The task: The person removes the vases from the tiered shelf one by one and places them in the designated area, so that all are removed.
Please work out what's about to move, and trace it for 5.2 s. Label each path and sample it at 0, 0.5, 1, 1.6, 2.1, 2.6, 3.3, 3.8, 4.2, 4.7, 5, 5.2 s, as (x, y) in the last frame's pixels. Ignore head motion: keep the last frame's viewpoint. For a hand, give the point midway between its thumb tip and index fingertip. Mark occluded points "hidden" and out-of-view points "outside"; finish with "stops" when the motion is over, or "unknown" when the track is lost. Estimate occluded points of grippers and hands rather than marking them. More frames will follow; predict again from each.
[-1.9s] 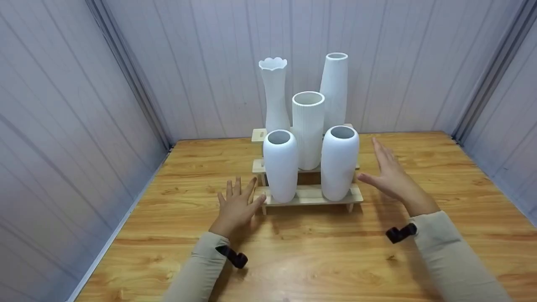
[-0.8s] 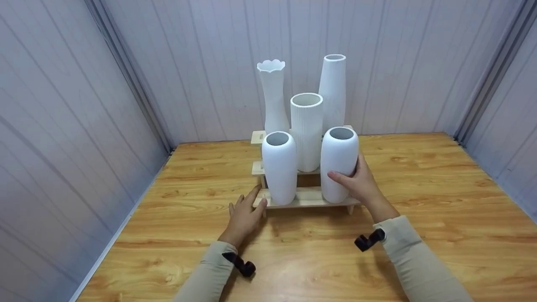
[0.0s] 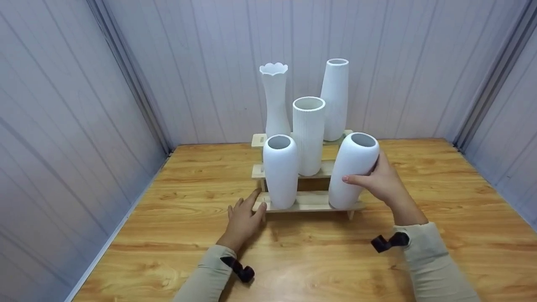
smooth white oval vase: (352, 170) (368, 170) (383, 166) (385, 171) (385, 167) (383, 165) (377, 159) stops
right hand: (352, 158) (366, 157) (382, 154) (385, 158) (386, 156) (382, 160) (372, 172) (372, 172) (379, 161) (388, 151) (383, 150) (376, 152)

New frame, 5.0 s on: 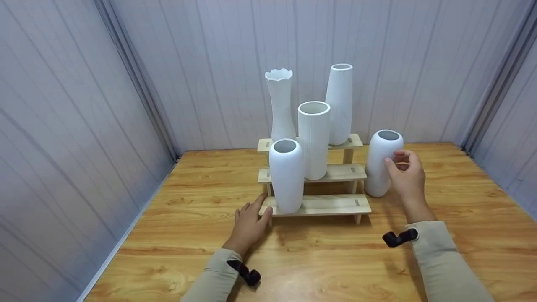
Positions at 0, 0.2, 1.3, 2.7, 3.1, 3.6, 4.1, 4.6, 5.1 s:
right hand: (389, 154) (382, 155) (361, 169) (349, 159) (327, 168) (308, 177) (293, 178) (287, 174) (284, 176)

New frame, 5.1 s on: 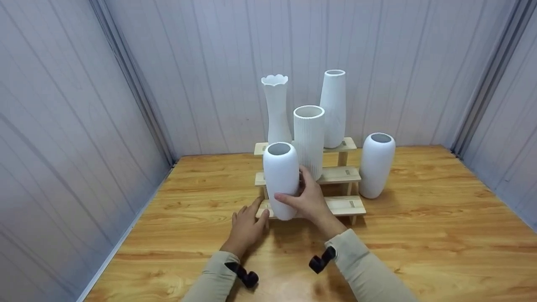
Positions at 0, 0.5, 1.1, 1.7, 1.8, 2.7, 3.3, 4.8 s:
smooth white oval vase: (281, 181) (305, 188) (332, 197) (351, 205) (354, 206) (367, 205) (378, 204) (397, 193)
right hand: (281, 179) (303, 183) (331, 194) (349, 200) (352, 199) (366, 199) (378, 198) (397, 188)

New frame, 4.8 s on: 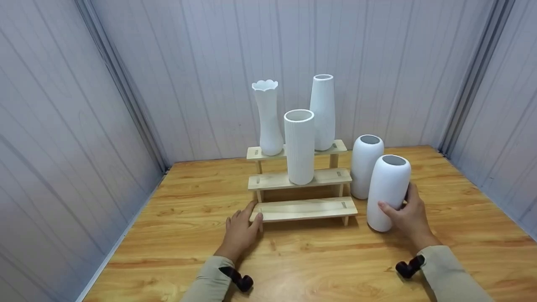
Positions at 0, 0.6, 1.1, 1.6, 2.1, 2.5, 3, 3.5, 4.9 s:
smooth white oval vase: (388, 193) (388, 193) (390, 192) (386, 190) (382, 186) (381, 185) (381, 184) (383, 185) (399, 167)
right hand: (387, 188) (389, 188) (390, 187) (384, 187) (380, 183) (379, 181) (380, 182) (381, 182) (402, 169)

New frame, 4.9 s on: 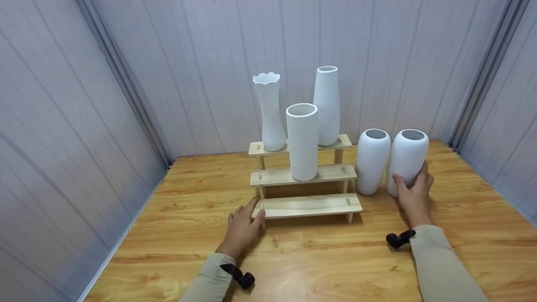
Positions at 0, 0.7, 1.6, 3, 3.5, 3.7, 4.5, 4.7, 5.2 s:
right hand: (410, 165) (403, 170) (411, 162) (391, 150) (378, 150) (362, 153) (316, 158) (309, 155) (303, 150)

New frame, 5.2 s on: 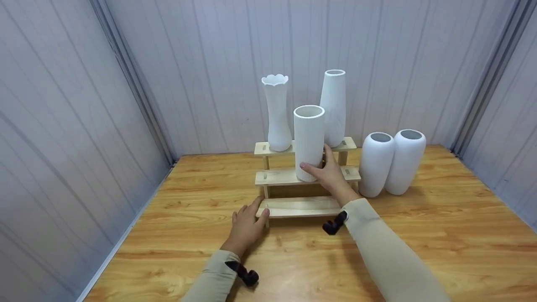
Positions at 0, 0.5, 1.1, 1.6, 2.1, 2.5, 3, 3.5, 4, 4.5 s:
ribbed white cylindrical vase: (309, 143) (313, 148) (322, 157) (329, 168) (347, 173) (362, 180) (371, 182) (382, 183) (395, 183) (397, 186)
right hand: (308, 151) (311, 156) (318, 167) (325, 178) (341, 184) (355, 187) (363, 190) (375, 191) (386, 191) (389, 192)

